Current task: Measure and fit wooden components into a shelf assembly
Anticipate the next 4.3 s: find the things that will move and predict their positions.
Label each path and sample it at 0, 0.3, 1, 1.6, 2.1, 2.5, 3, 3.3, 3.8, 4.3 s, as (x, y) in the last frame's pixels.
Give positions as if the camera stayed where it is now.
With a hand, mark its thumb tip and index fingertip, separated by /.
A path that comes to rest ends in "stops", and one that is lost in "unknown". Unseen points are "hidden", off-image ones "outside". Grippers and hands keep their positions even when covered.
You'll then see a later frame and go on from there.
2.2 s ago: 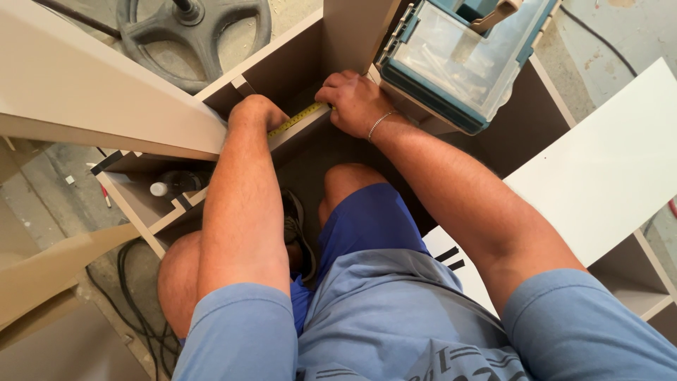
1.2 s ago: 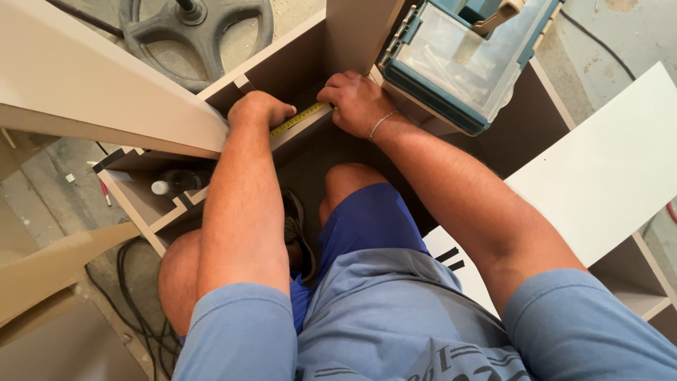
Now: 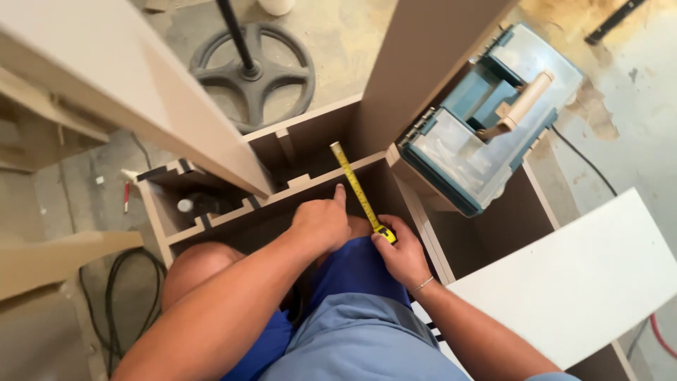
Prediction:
yellow tape measure: (378, 225) (380, 224) (385, 237) (381, 236) (378, 233) (385, 221) (389, 221) (385, 224) stops
left hand: (344, 225)/(336, 190) (353, 209)/(328, 176) (364, 208)/(331, 178) (354, 203)/(320, 172) (350, 205)/(317, 172) (350, 207)/(318, 173) stops
right hand: (372, 236)/(378, 218) (373, 232)/(381, 214) (380, 247)/(392, 224) (375, 245)/(387, 223) (372, 243)/(384, 222) (377, 223)/(384, 211) (380, 225)/(387, 211) (376, 229)/(384, 213) stops

